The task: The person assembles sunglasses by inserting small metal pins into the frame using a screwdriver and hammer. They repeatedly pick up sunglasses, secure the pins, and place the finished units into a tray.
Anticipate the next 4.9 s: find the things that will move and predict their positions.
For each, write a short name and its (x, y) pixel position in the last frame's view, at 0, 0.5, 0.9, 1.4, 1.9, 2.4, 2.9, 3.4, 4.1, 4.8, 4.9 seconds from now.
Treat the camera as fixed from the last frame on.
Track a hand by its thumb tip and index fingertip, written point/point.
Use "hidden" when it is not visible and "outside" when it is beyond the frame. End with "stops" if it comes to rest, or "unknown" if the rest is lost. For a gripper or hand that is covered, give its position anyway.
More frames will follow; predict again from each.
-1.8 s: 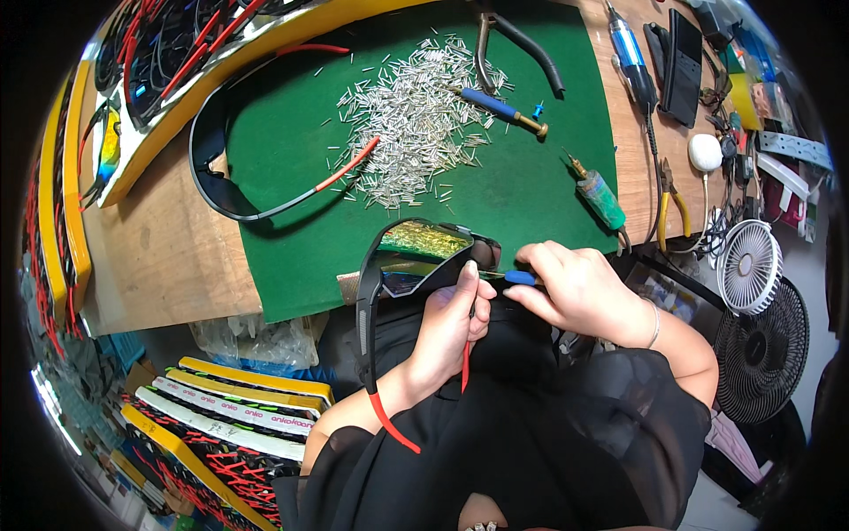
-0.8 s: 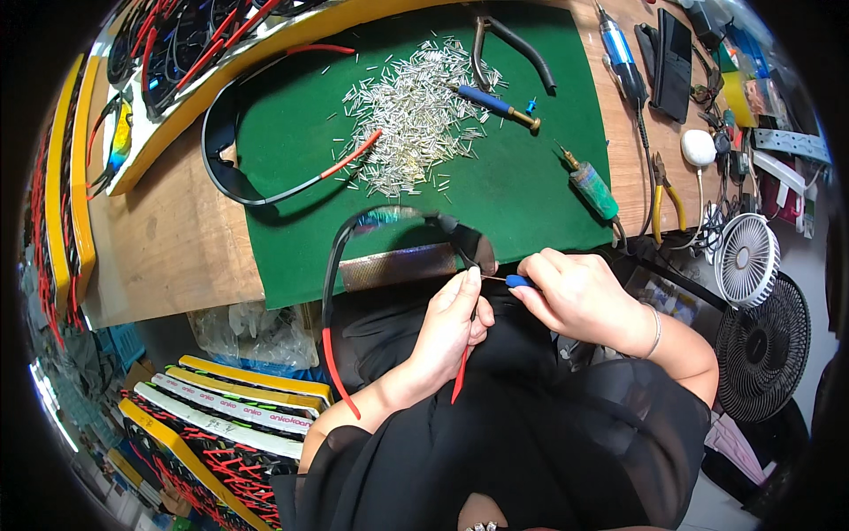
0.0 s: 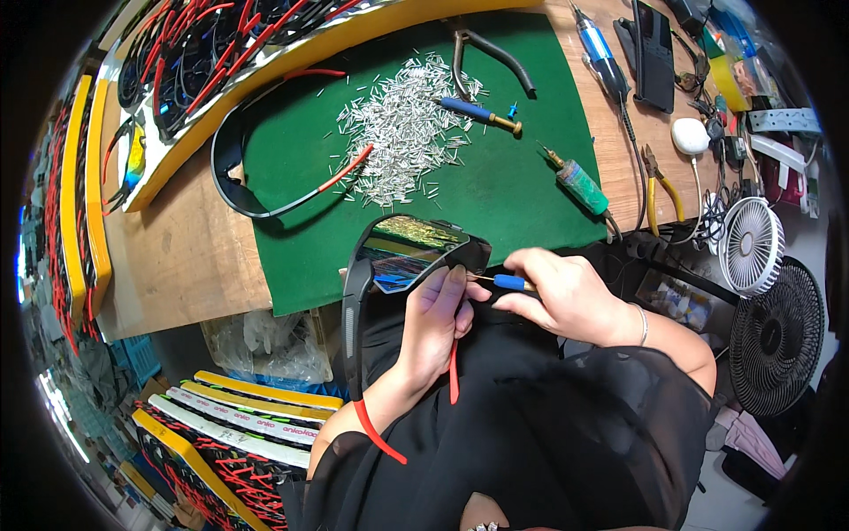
black sunglasses with red tips: (405, 255) (426, 259) (425, 260) (430, 259) (437, 303) (349, 226) (337, 257) (477, 240) (423, 266) (379, 240) (384, 234)
small blue screwdriver: (509, 281) (513, 279) (518, 279) (518, 283) (499, 261) (510, 272) (573, 101) (570, 110) stops
green corded electric screwdriver: (581, 186) (581, 186) (581, 186) (581, 186) (581, 186) (581, 186) (581, 186) (581, 186) (581, 186) (512, 206) (501, 209)
left hand: (455, 265)/(474, 284) (459, 260)/(478, 285) (461, 262)/(480, 280) (463, 263)/(480, 286) (450, 275)/(475, 279) (423, 258)/(451, 261) (412, 256)/(437, 272) (460, 274)/(477, 257) (459, 278)/(479, 297) (444, 277)/(467, 288) (453, 274)/(474, 283)
right hand: (507, 290)/(514, 271) (516, 293)/(521, 267) (511, 285)/(523, 268) (514, 291)/(526, 276) (481, 293)/(484, 289) (502, 291)/(510, 290) (576, 108)/(584, 94) (474, 237)/(470, 222) (470, 266)/(474, 255) (520, 218)/(518, 186) (490, 226)/(485, 187)

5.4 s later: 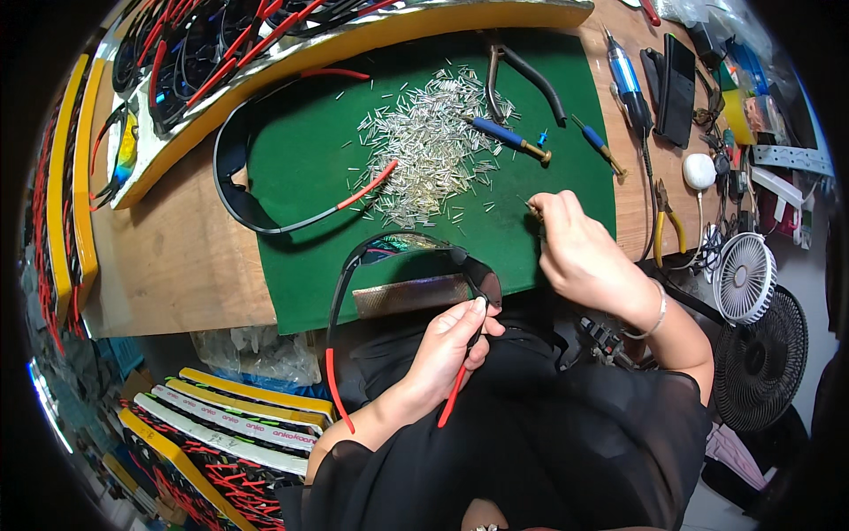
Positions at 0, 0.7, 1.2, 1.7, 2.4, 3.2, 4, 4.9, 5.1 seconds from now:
black sunglasses with red tips: (405, 252) (411, 263) (411, 258) (411, 267) (420, 270) (415, 263) (410, 249) (424, 297) (430, 292)
green corded electric screwdriver: (544, 220) (538, 212) (532, 203) (530, 194) (540, 320) (514, 305) (508, 302) (506, 294) (506, 294)
right hand: (550, 240)/(541, 206) (519, 223)/(510, 190) (512, 218)/(506, 182) (510, 212)/(490, 180) (539, 328)/(508, 303) (524, 311)/(529, 301) (529, 311)/(527, 299) (525, 305)/(523, 289) (524, 305)/(522, 290)

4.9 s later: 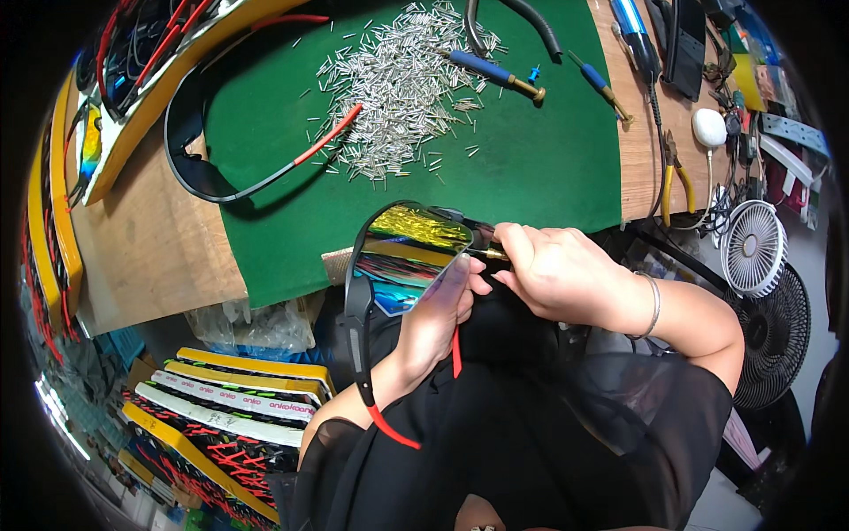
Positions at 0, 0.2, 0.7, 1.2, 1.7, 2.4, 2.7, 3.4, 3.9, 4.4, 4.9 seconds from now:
black sunglasses with red tips: (405, 258) (411, 251) (335, 217) (422, 214) (396, 147) (186, 160) (165, 171) (78, 112) (65, 123) hidden (85, 98)
black sunglasses with red tips: (186, 130) (186, 130) (186, 130) (186, 130) (186, 130) (216, 176) (204, 189) (103, 118) (93, 126) (78, 140) (106, 105)
green corded electric screwdriver: (496, 254) (496, 254) (565, 149) (589, 159) (589, 159) (589, 159) (589, 159) (589, 159) (589, 159) hidden hidden
left hand: (457, 256)/(478, 268) (457, 256)/(478, 268) (436, 244)/(458, 241) (450, 233)/(469, 219) (395, 259)/(384, 224) (174, 138)/(182, 149) (195, 166)/(181, 154) (96, 102)/(84, 107) (87, 108)/(87, 105) (94, 101)/(84, 106) (111, 88)/(98, 93)
right hand: (519, 265)/(516, 247) (517, 265)/(514, 248) (561, 179)/(565, 154) (477, 195)/(455, 171) (415, 208)/(430, 220) (466, 221)/(455, 210) (469, 221)/(459, 214) (480, 197)/(473, 193) (467, 183)/(460, 179) (176, 104)/(144, 70) (171, 100)/(124, 73)

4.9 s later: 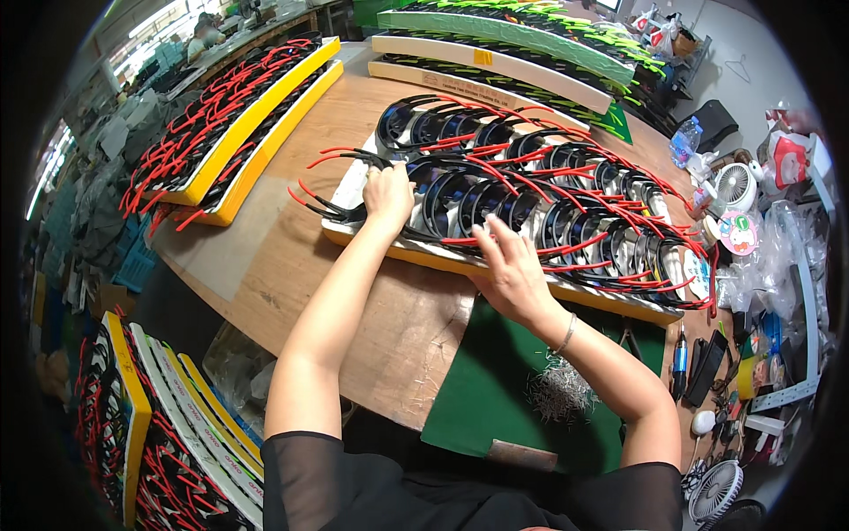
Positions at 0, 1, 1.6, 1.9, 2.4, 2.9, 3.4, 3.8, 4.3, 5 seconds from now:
black sunglasses with red tips: (422, 179) (399, 193) (399, 193) (399, 193) (399, 193) (419, 191) (415, 187) (403, 195) stops
black sunglasses with red tips: (417, 202) (439, 201) stops
black sunglasses with red tips: (356, 186) (362, 161) (351, 162) (302, 251) (334, 278) (289, 281) (289, 281) (339, 277) (376, 276) (592, 457)
black sunglasses with red tips: hidden (363, 177) (351, 182) (305, 272) (341, 291) (342, 294) stops
left hand: (410, 184)/(399, 169) (361, 188)/(352, 187) (350, 193)/(345, 185) (308, 290)/(298, 277) (330, 312)/(320, 279) (418, 182)/(408, 177) (411, 189)/(392, 169) (347, 274)/(333, 254) (346, 341)/(354, 332) (537, 473)/(567, 469)
right hand: (476, 278)/(481, 230) (457, 242)/(455, 238) (447, 247)/(452, 242) (458, 245)/(463, 243) (459, 245)/(457, 230) (463, 252)/(457, 213) (479, 253)/(484, 204) (551, 371)/(552, 329) (580, 435)/(582, 411) (624, 493)/(621, 491)

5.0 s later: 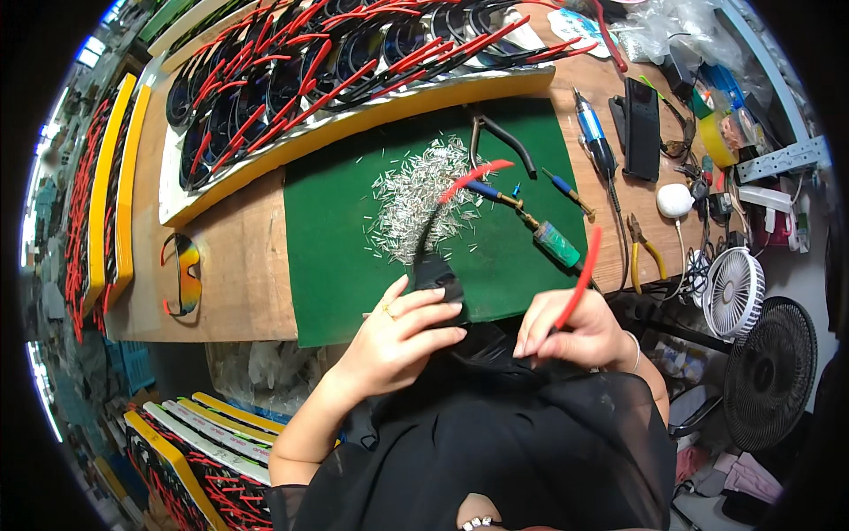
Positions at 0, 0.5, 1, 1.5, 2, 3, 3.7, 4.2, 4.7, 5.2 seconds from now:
small blue screwdriver: (566, 191) (566, 191) (566, 191) (566, 191) (563, 178) (498, 321) (492, 320) (490, 323) (498, 326) (491, 321)
black sunglasses with red tips: (458, 305) (459, 352) (470, 361) (459, 313) (419, 298) (398, 312) (412, 332) (415, 337) (413, 340) (411, 330)
left hand: (419, 342)/(447, 328) (465, 303)/(472, 287) (486, 324)/(494, 305) (479, 351)/(488, 353) (480, 332)/(491, 339) (457, 328)/(477, 334) (465, 326)/(483, 339) stops
right hand: (536, 348)/(530, 347) (526, 338)/(508, 295) (484, 272)/(481, 264) (463, 326)/(448, 302) (565, 182)/(574, 176) (502, 328)/(503, 317) (497, 330)/(509, 330) (500, 333)/(509, 326) (493, 332)/(500, 338) (491, 323)/(511, 330)

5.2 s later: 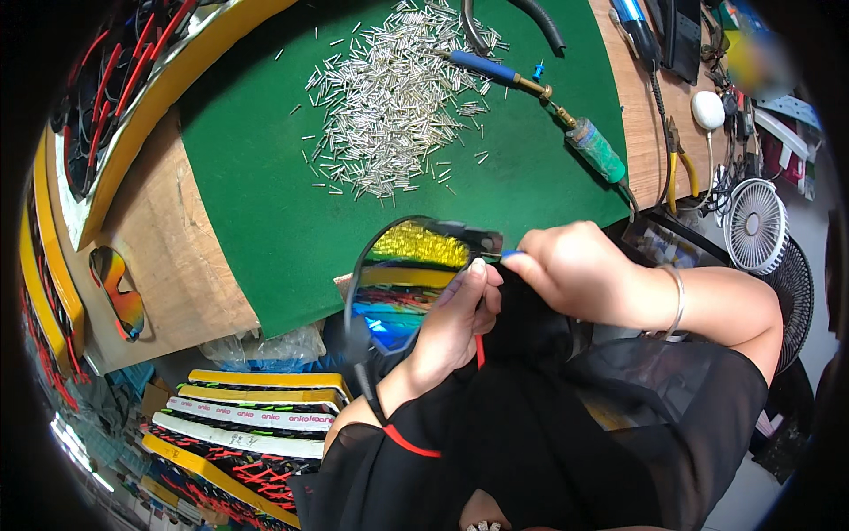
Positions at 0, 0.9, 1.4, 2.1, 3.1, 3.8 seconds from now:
black sunglasses with red tips: (402, 279) (398, 272) (409, 263) stops
right hand: (513, 262)/(537, 265) (512, 266)/(533, 256) (516, 269)/(530, 236) (517, 265)/(538, 250) (521, 270)/(535, 248) (521, 269)/(531, 246)

